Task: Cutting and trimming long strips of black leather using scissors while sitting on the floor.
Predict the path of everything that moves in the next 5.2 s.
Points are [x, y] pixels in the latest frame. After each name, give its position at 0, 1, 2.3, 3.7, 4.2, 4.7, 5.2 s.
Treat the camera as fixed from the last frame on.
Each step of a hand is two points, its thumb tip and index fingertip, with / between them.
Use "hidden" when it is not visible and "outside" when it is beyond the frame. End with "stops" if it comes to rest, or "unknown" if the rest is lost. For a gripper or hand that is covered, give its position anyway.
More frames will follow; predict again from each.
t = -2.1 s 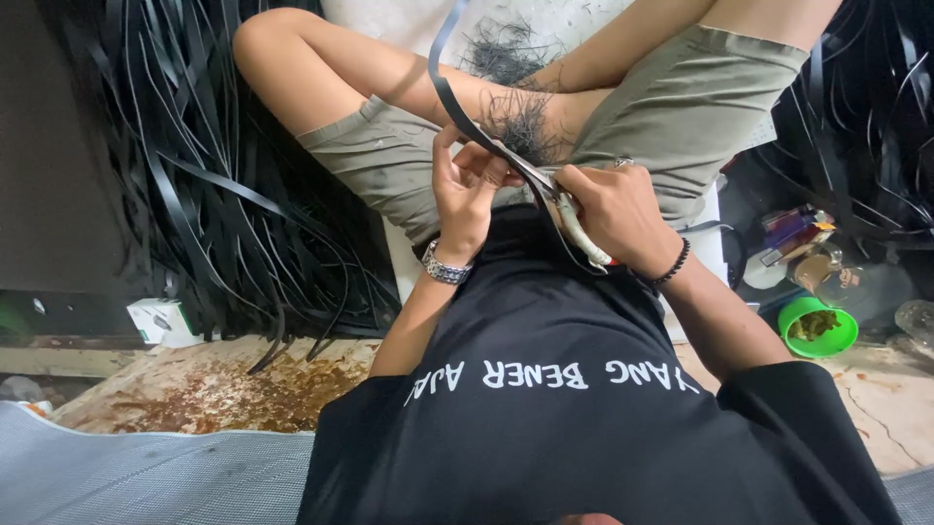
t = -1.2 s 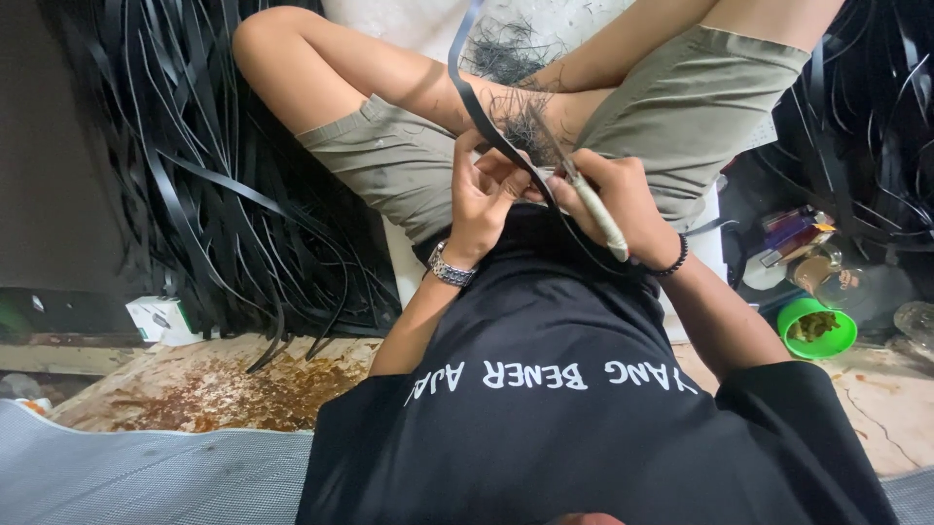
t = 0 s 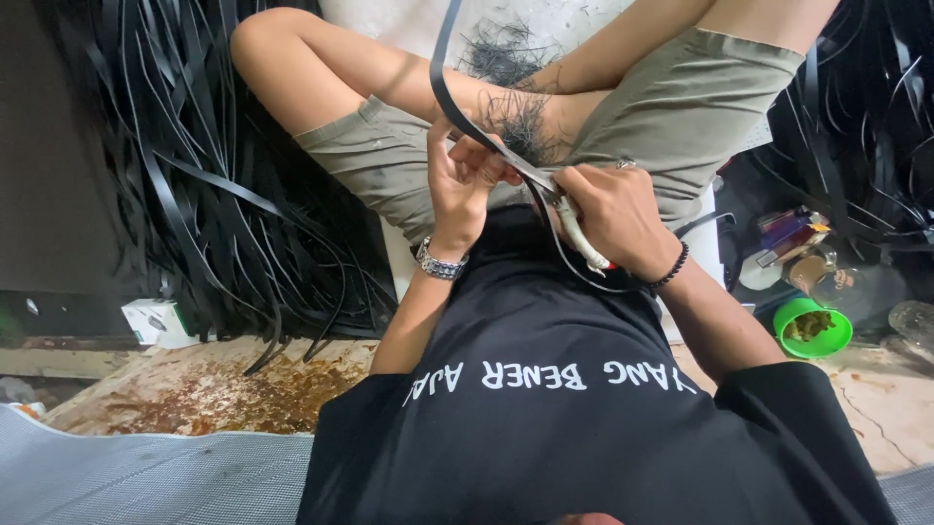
left hand: [500, 156]/[462, 111] [518, 172]/[485, 122] [488, 147]/[459, 109] [482, 143]/[445, 100] [493, 150]/[458, 110] [510, 160]/[480, 114] [521, 167]/[494, 118]
right hand: [550, 203]/[565, 192] [551, 188]/[565, 189] [548, 198]/[561, 189] [545, 200]/[560, 190] [546, 202]/[560, 188] [555, 191]/[561, 187] [564, 181]/[562, 183]

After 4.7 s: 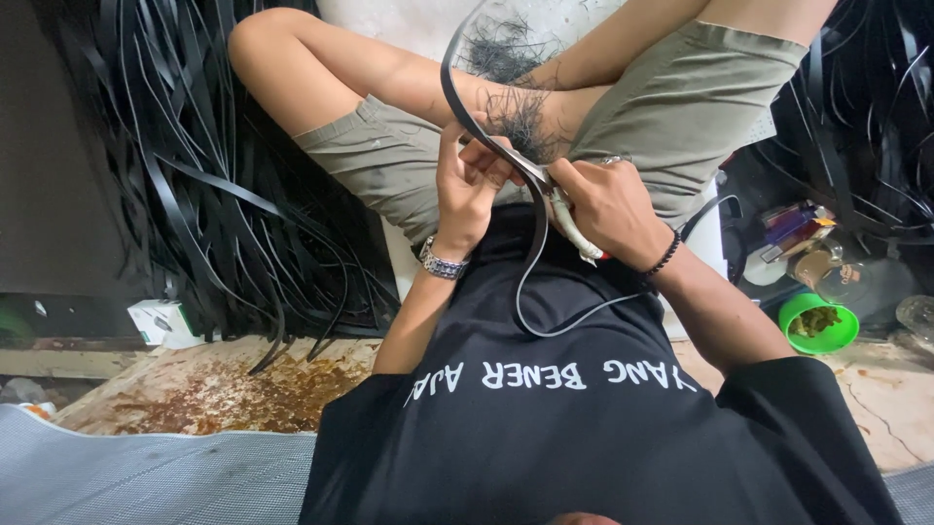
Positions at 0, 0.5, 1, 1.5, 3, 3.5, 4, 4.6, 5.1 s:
red and white handled scissors: [553, 195] [552, 192] [565, 194] [556, 197] [558, 191] [580, 172] [570, 171] [561, 179] [561, 183]
long black leather strip: [496, 149] [498, 147] [515, 149] [496, 142] [502, 149] [513, 153] [551, 193] [545, 203] [544, 204]
left hand: [510, 159]/[479, 113] [521, 166]/[493, 117] [501, 142]/[485, 95] [491, 143]/[456, 96] [514, 163]/[484, 109] [524, 168]/[497, 115] [507, 431]/[524, 406] [495, 468]/[542, 462] [442, 494]/[511, 518]
right hand: [555, 190]/[561, 185] [564, 180]/[562, 182] [539, 191]/[560, 190] [544, 195]/[557, 185] [560, 178]/[566, 179] [556, 171]/[571, 185] [545, 174]/[563, 182] [536, 185]/[552, 193] [535, 187]/[554, 196]

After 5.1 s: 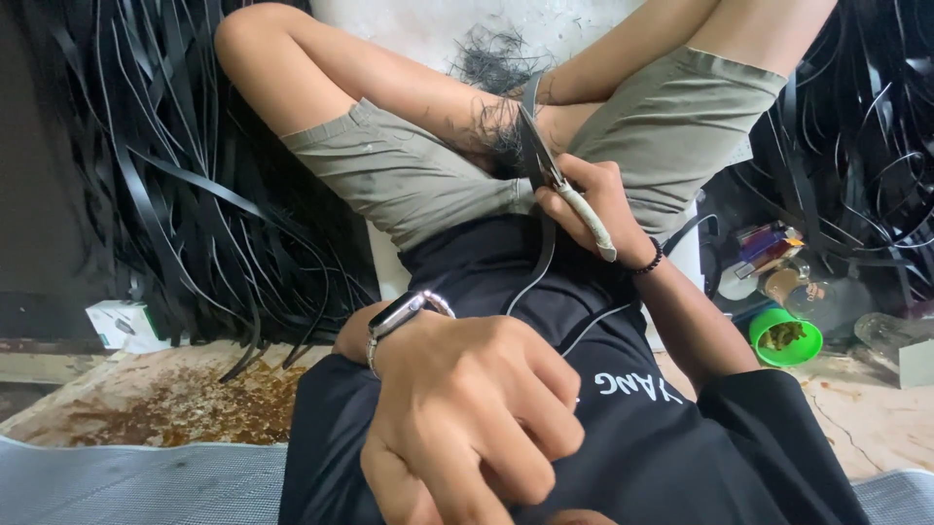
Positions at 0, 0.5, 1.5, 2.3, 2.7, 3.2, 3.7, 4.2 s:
red and white handled scissors: [563, 187] [575, 206] [566, 205] [564, 203] [561, 199] [561, 197] [563, 194] [572, 194]
long black leather strip: [546, 207] [535, 173] [504, 148] [502, 148] [500, 146] [502, 148] [508, 150] [523, 154]
left hand: [466, 498]/[532, 522] [503, 122]/[517, 127] [478, 135]/[441, 97] [486, 141]/[451, 108] [493, 150]/[461, 117] [500, 155]/[473, 112] [516, 167]/[496, 116] [521, 161]/[519, 132]
right hand: [537, 190]/[556, 199] [547, 206]/[565, 207] [550, 212]/[562, 190] [569, 194]/[563, 193] [553, 198]/[566, 195] [554, 201]/[563, 187] [563, 190]/[569, 186] [550, 196]/[561, 193]

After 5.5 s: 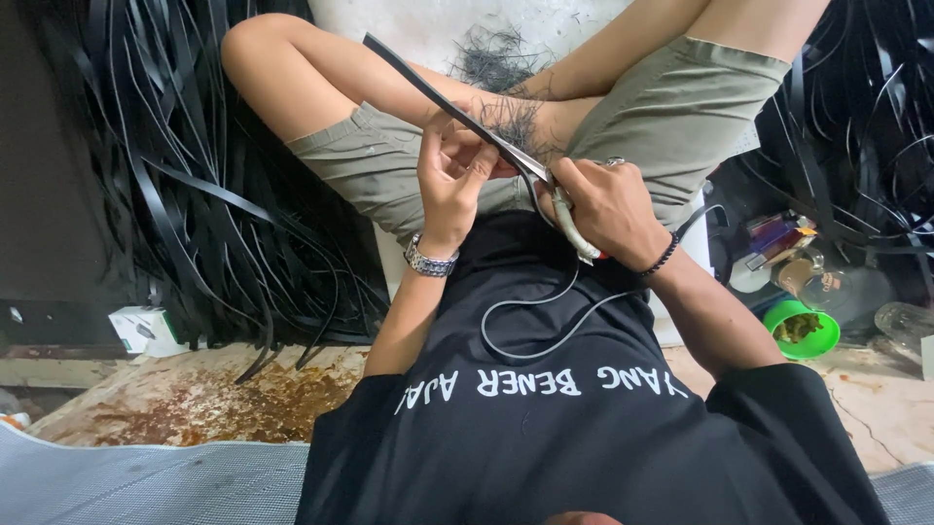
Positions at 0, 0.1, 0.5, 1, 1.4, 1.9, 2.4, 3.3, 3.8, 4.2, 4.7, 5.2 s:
red and white handled scissors: [555, 191] [555, 190] [554, 186] [555, 190] [554, 191] [554, 189] [554, 185] [550, 188] [551, 187] [553, 187] [555, 184] [619, 129]
long black leather strip: [508, 155] [508, 155] [514, 158] [515, 156] [513, 164] [516, 166] [519, 168] [521, 177] [523, 177] [523, 177] [526, 182] [545, 192]
left hand: [488, 147]/[459, 103] [489, 147]/[460, 103] [510, 157]/[488, 111] [477, 137]/[448, 93] [474, 134]/[452, 104] [489, 145]/[472, 110] [504, 157]/[489, 115] [485, 137]/[466, 105] [492, 148]/[476, 121] [494, 146]/[478, 123] [503, 156]/[489, 129] [463, 146]/[458, 116]
right hand: [544, 187]/[560, 183] [554, 180]/[561, 180] [546, 184]/[556, 172] [551, 189]/[555, 170] [540, 186]/[558, 178] [540, 180]/[556, 176] [554, 171]/[557, 172] [534, 183]/[551, 172] [533, 182]/[553, 168] [540, 182]/[558, 178] [540, 181]/[558, 170] [630, 138]/[644, 122]

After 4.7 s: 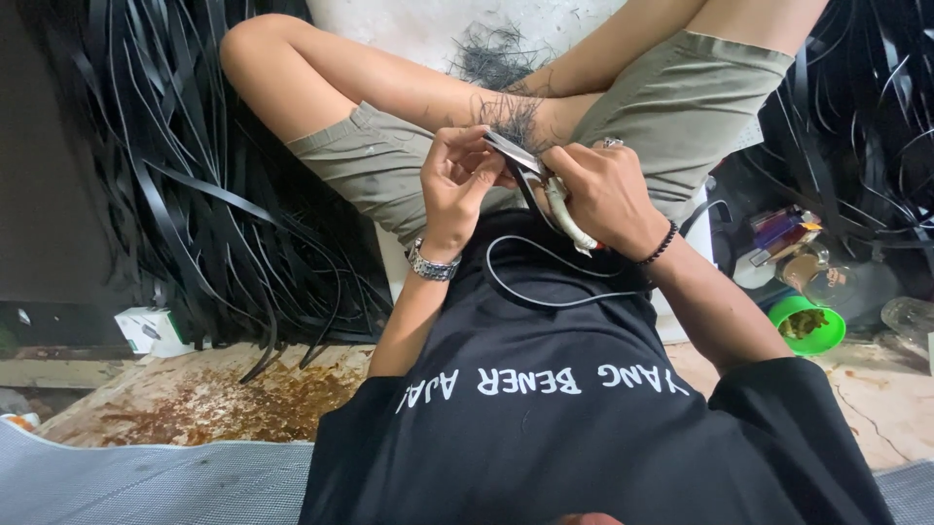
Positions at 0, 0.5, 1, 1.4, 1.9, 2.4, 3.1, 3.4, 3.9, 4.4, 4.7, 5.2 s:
red and white handled scissors: [552, 184] [615, 128] [713, 184] stops
long black leather strip: [522, 182] [542, 193] [495, 170] [417, 187] [499, 179] [462, 131] [452, 69] hidden hidden hidden hidden hidden
left hand: [499, 157]/[485, 130] [459, 148]/[453, 119] [355, 111]/[342, 90] [134, 180]/[125, 169] [502, 197]/[489, 187] [310, 150]/[314, 159] [313, 94]/[297, 78] [541, 73]/[547, 65] [721, 105]/[742, 96] [796, 93]/[821, 70] [837, 45]/[857, 33] [896, 70]/[827, 94]
right hand: [537, 182]/[555, 170] [627, 136]/[641, 121] [544, 197]/[542, 204] [550, 200]/[531, 216] [518, 189]/[535, 185] [636, 84]/[659, 113] [655, 12]/outside [680, 123]/[657, 110] [813, 101]/[803, 88] [833, 40]/[846, 33] [876, 27]/[853, 16] outside

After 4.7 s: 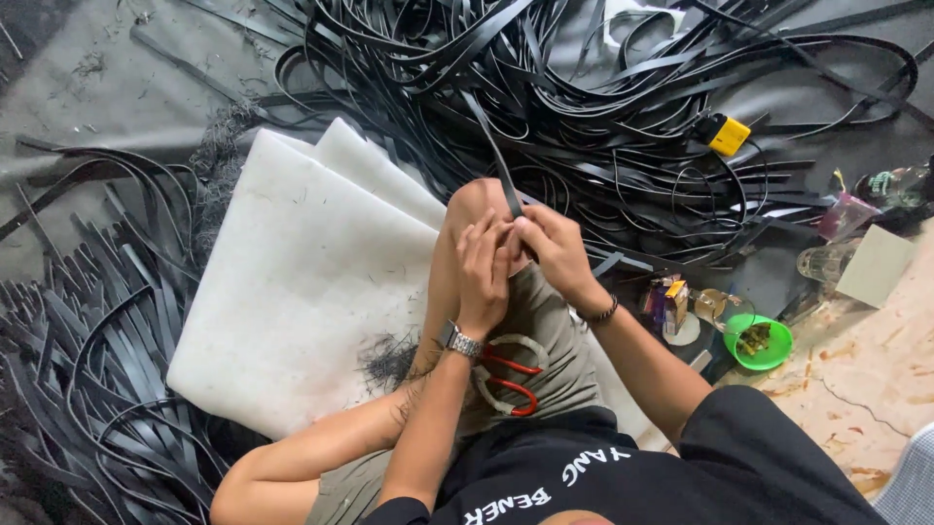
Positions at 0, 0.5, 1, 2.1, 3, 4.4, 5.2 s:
long black leather strip: [501, 168] [505, 187] [508, 185] [491, 186] [445, 205] [253, 430] [302, 367]
long black leather strip: hidden [570, 71] [541, 143] [528, 172] [446, 197] [400, 345] [400, 345]
left hand: [505, 246]/[514, 226] [546, 236]/[531, 262] [551, 225]/[542, 241] [517, 210]/[533, 228] [486, 264]/[490, 223] [241, 425]/[254, 409] [382, 418]/[373, 401]
right hand: [518, 221]/[503, 221] [591, 104]/[586, 101] [550, 177]/[548, 171] [538, 238]/[533, 226] [475, 237]/[469, 222] [318, 453]/[322, 435] [313, 390]/[306, 394]

